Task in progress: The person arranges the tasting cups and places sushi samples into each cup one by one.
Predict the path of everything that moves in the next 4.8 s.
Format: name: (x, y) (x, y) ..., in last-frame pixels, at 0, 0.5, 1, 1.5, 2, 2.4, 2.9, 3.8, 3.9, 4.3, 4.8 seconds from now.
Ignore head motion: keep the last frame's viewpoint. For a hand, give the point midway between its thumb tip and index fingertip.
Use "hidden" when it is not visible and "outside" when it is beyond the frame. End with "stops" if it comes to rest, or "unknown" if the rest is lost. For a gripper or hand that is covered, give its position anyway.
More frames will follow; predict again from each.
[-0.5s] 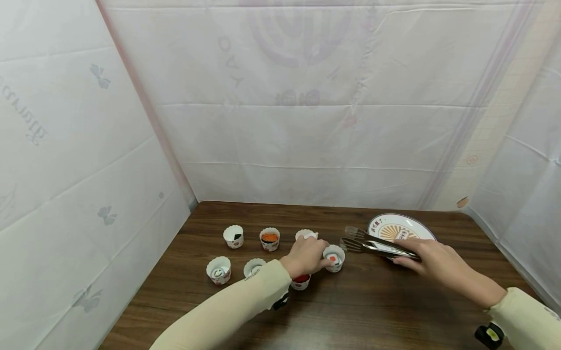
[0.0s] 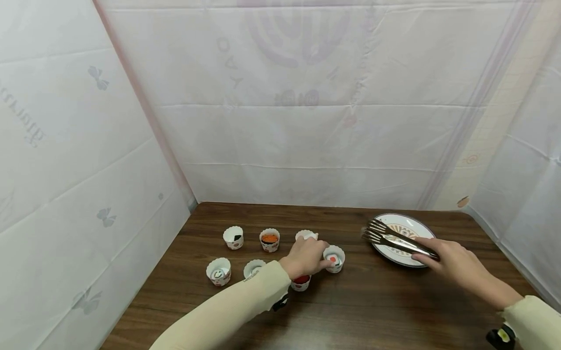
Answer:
metal serving tongs: (401, 242) (425, 248) (435, 253) (441, 258) (447, 263) stops
left hand: (325, 257) (325, 257) (325, 257) (325, 256) (325, 256) (325, 256) (326, 253) (295, 233) (290, 233) (273, 231) (257, 235)
right hand: (407, 249) (433, 257) (444, 263) (448, 266) (456, 278) stops

